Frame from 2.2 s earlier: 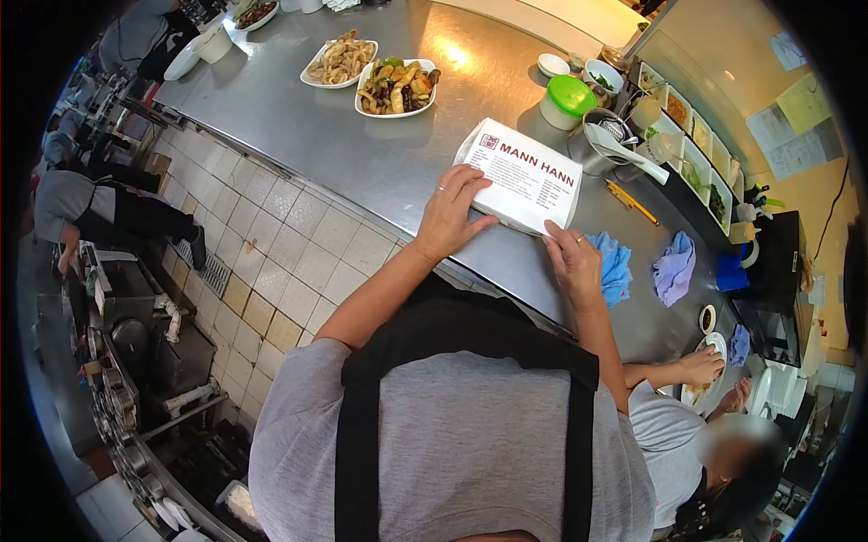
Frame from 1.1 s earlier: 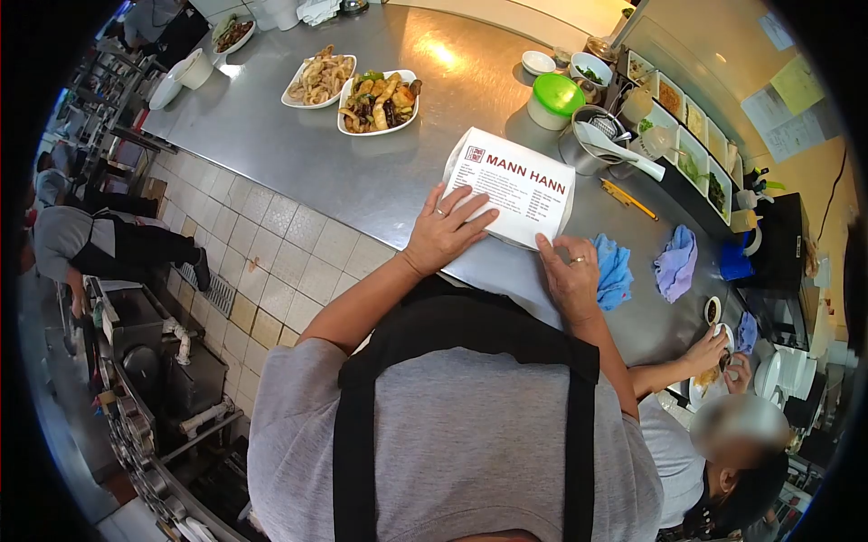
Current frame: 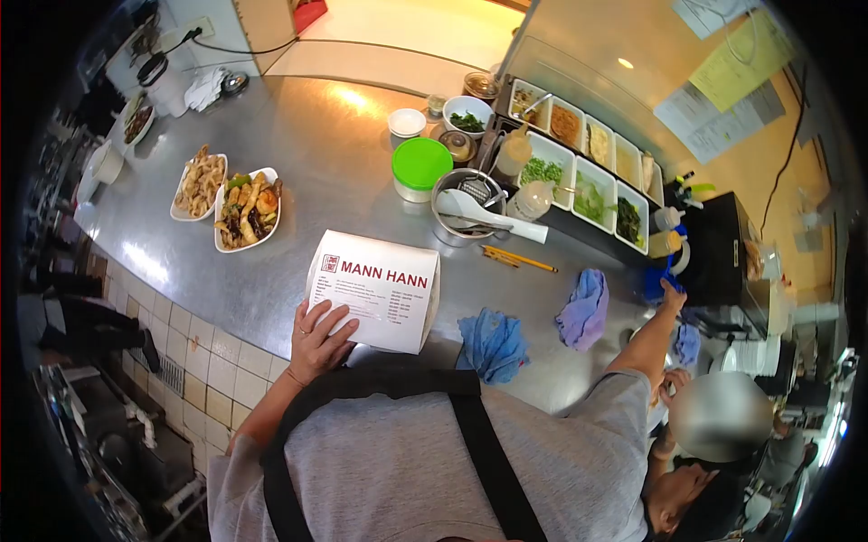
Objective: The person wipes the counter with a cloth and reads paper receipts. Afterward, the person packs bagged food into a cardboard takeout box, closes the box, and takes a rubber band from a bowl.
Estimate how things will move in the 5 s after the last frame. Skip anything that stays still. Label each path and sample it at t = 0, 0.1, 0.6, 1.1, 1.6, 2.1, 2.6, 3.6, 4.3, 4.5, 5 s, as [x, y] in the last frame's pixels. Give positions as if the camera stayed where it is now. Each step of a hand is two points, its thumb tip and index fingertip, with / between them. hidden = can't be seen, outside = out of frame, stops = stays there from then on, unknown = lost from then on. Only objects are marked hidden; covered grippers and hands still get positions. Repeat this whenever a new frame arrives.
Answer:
white Mann Hann takeout box: [373, 290] [374, 289] [370, 292] [365, 295] [360, 300] [364, 302] [363, 303] [353, 300] [359, 298] [362, 300] [342, 305]
blue tape dispenser: [665, 274] [663, 275] [675, 286] [584, 384] [469, 397] [499, 356] stops
left hand: [349, 343]/[356, 324] [348, 343]/[355, 324] [347, 343]/[353, 327] [340, 344]/[350, 329] [336, 346]/[347, 332] [338, 347]/[349, 333] [339, 346]/[350, 334] [331, 347]/[339, 333] [328, 352]/[342, 344] [312, 329]/[308, 296] [327, 245]/[337, 237]
right hand: [663, 277]/[681, 283] [663, 273]/[678, 285] [687, 283]/[707, 303] [614, 407]/[636, 406] [473, 431]/[501, 435] [507, 399]/[500, 394] [489, 431]/[489, 431] [354, 352]/[378, 331] [386, 354]/[408, 326] [426, 346]/[455, 325] [338, 394]/[344, 364]

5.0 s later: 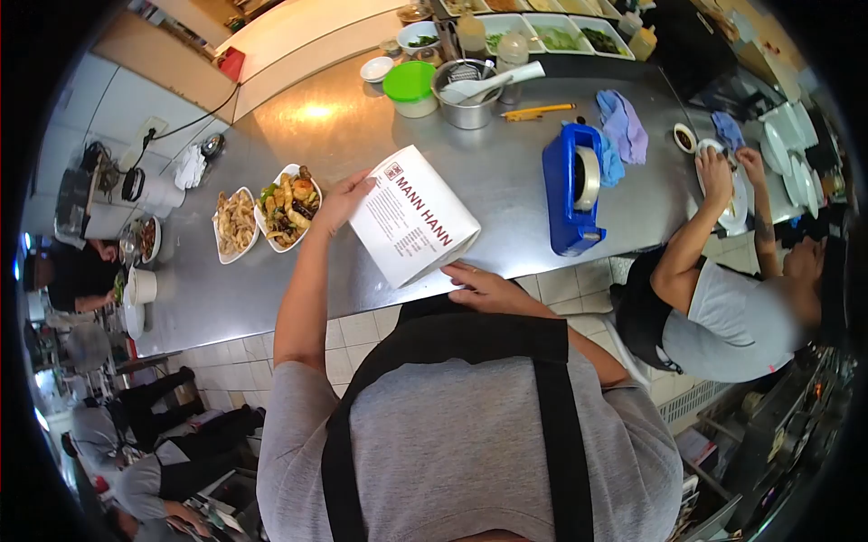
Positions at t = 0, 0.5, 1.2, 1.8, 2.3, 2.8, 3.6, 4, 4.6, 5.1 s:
strip of clear tape: hidden hidden [603, 236] [598, 250] [498, 225] [482, 216] [480, 220] [481, 236] [478, 233] [596, 378]
left hand: [372, 179]/[376, 173] [468, 247]/[463, 202] [455, 251]/[466, 208] [463, 260]/[472, 212] [463, 219]/[476, 208] [463, 217]/[480, 199] [459, 217]/[474, 211] [460, 216]/[474, 209] [465, 236]/[473, 224] [475, 243]/[477, 228]
right hand: [451, 296]/[443, 268] [607, 227]/[592, 221] [615, 233]/[612, 230] [600, 260]/[598, 260] [504, 229]/[499, 214] [486, 211]/[488, 211] [482, 218]/[484, 222] [487, 230]/[485, 234] [481, 241]/[479, 231] [606, 378]/[607, 366]

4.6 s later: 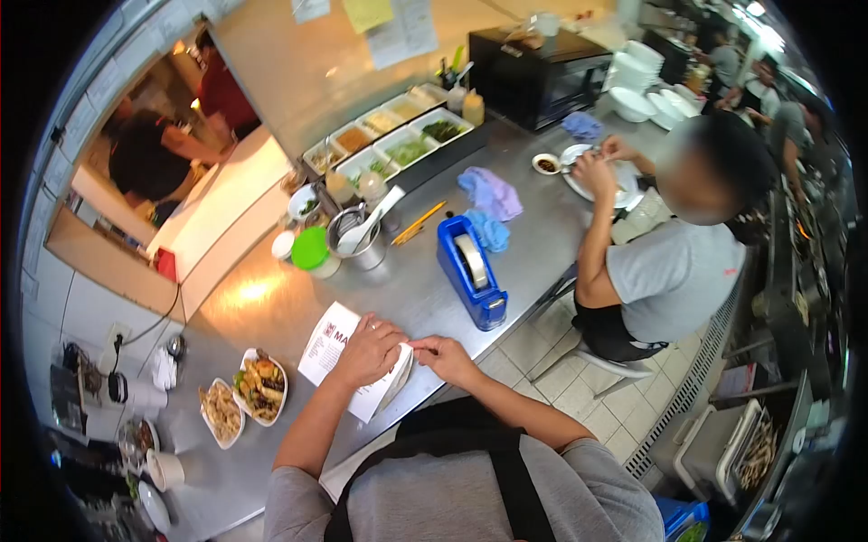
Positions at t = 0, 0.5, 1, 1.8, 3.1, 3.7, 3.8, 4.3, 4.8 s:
strip of clear tape: [411, 348] [579, 403] hidden hidden hidden hidden hidden hidden [745, 308]
left hand: [400, 356]/[402, 343] [411, 357]/[407, 345] [398, 350]/[407, 332] [586, 481]/[577, 473] [468, 479]/[466, 472] [489, 465]/[487, 458] [502, 460]/[501, 453] [612, 414]/[606, 412] [718, 329]/[714, 324]
right hand: [415, 353]/[412, 346] [587, 397]/[583, 388] [696, 451]/[694, 447] [683, 425]/[680, 424] [619, 451]/[616, 449] [671, 443]/[669, 440] [669, 453]/[666, 454] [707, 424]/[704, 423] [746, 297]/[742, 294]

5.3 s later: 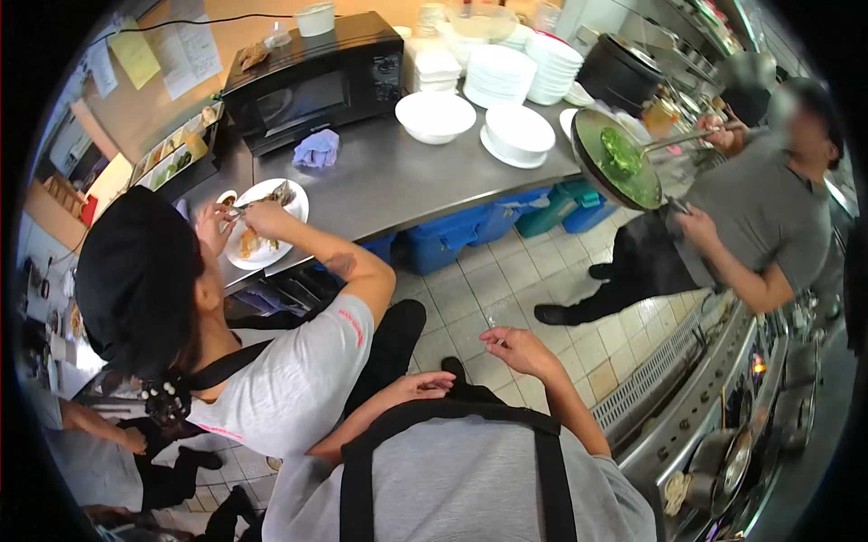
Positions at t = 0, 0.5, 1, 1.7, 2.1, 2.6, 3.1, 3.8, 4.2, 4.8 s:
white paper bowl of rubber bands: [315, 19] [315, 19] [315, 19] [315, 19] [315, 22] [301, 19] [177, 136] [111, 272] [142, 220] [162, 220]
left hand: [442, 396]/[453, 378] [411, 387]/[409, 367] [355, 530]/[336, 522] [293, 470]/[284, 461] [307, 91]/[360, 87] [207, 163]/[282, 121] outside/[271, 541] outside [172, 513]/[165, 508] [114, 424]/[111, 416]
right hand: [490, 346]/[486, 336] [434, 355]/[431, 350] [346, 504]/[339, 498] [244, 135]/[244, 142] [333, 9]/[332, 4] [191, 292]/[180, 292] [126, 355]/[119, 348] [90, 285]/[90, 276] [122, 227]/[125, 218] [146, 222]/[151, 217]

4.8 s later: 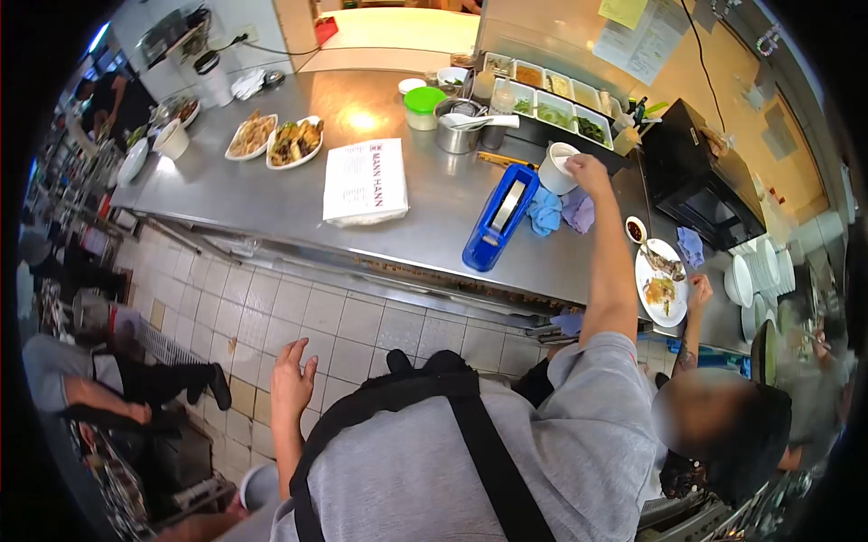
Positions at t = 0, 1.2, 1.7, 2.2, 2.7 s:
folded white paper receipts: hidden [555, 166] [567, 164] [616, 172] [621, 171]
left hand: [312, 359]/[304, 339] [438, 174]/[445, 167] [540, 156]/[548, 156] [540, 153]/[557, 156] [583, 162]/[597, 142]
right hand: [567, 163]/[568, 160] [562, 175]/[549, 159] [565, 165]/[566, 156] [622, 173]/[622, 172] [625, 176]/[629, 172]

